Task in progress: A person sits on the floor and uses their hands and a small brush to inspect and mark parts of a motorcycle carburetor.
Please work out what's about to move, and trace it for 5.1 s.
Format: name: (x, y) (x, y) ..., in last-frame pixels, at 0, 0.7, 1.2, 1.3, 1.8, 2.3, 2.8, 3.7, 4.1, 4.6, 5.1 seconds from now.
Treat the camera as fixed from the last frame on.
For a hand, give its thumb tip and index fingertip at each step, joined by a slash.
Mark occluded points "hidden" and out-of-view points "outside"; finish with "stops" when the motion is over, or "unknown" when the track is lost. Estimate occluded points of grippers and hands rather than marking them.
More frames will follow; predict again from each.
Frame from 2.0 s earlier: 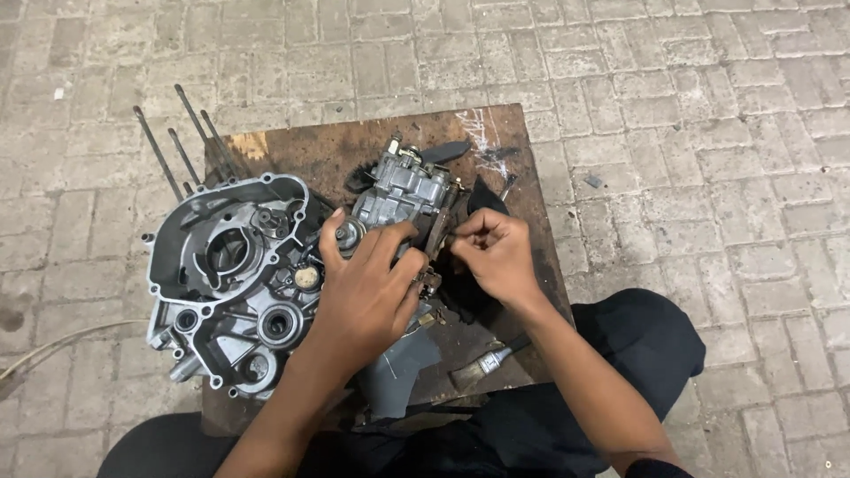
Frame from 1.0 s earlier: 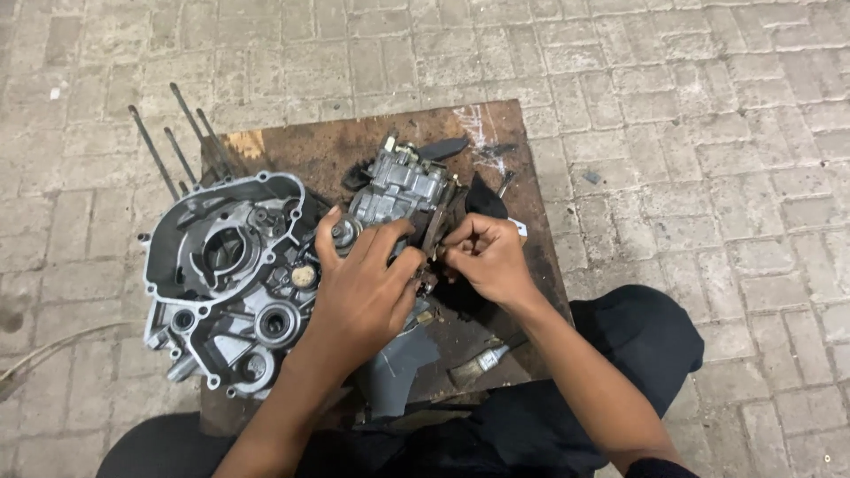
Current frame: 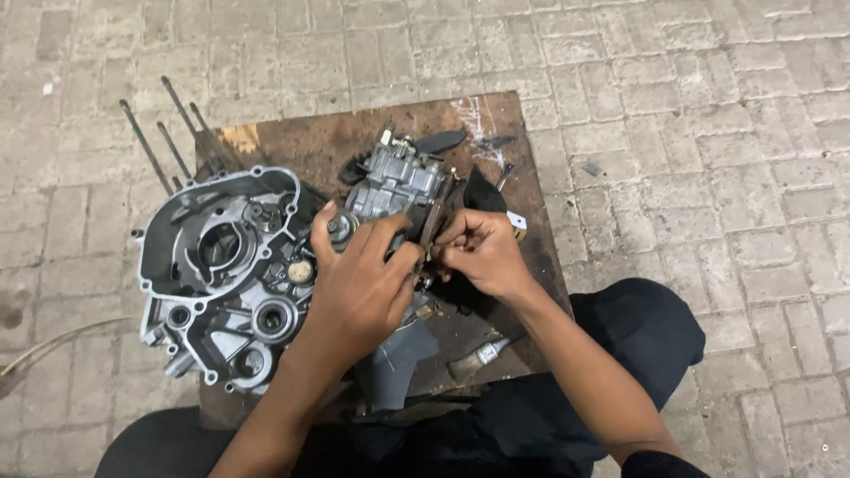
left hand: (411, 262)/(413, 260) (413, 267)/(414, 261) (414, 269)/(415, 259) (416, 267)/(415, 259) (414, 266)/(417, 258) (413, 268)/(418, 257) (414, 268)/(423, 245) (407, 270)/(434, 223) stops

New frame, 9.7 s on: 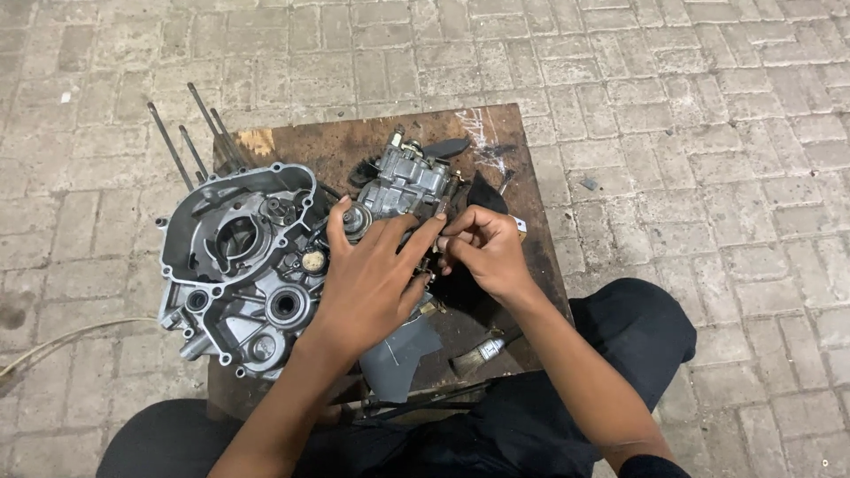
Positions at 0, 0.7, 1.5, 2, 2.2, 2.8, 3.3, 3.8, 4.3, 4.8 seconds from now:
small folded piece of sandpaper: (441, 244) (459, 230) (460, 220) (453, 237) (444, 246) (451, 239) (454, 232) (451, 239) (448, 243) (453, 234)
right hand: (446, 244)/(446, 236) (461, 232)/(463, 224) (469, 222)/(464, 214) (461, 244)/(455, 227) (457, 250)/(449, 239) (467, 242)/(458, 235) (461, 241)/(459, 224) (459, 242)/(453, 239) (456, 249)/(453, 239) (459, 237)/(457, 231)

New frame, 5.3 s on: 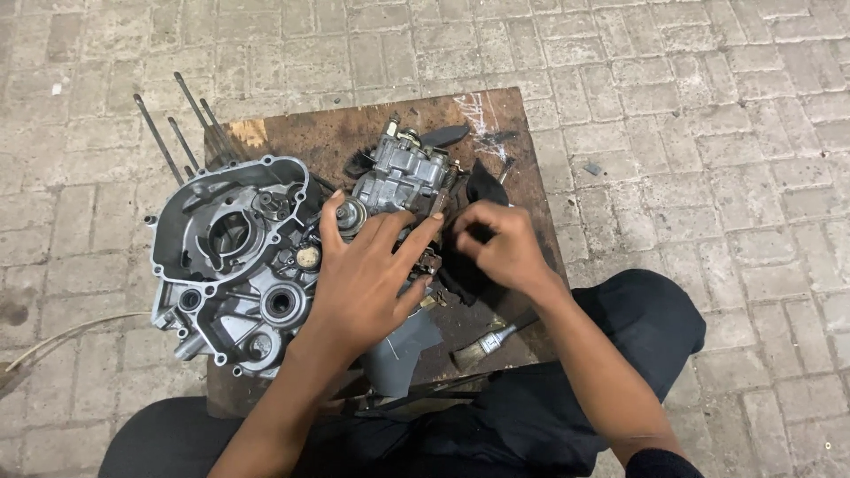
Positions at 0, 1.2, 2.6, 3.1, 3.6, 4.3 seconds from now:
small folded piece of sandpaper: (452, 234) (451, 235) (494, 198) (469, 219) (449, 219) (461, 215)
right hand: (457, 237)/(460, 232) (455, 244)/(455, 239) (502, 201)/(499, 190) (472, 226)/(469, 210) (453, 221)/(447, 219) (464, 221)/(463, 207)

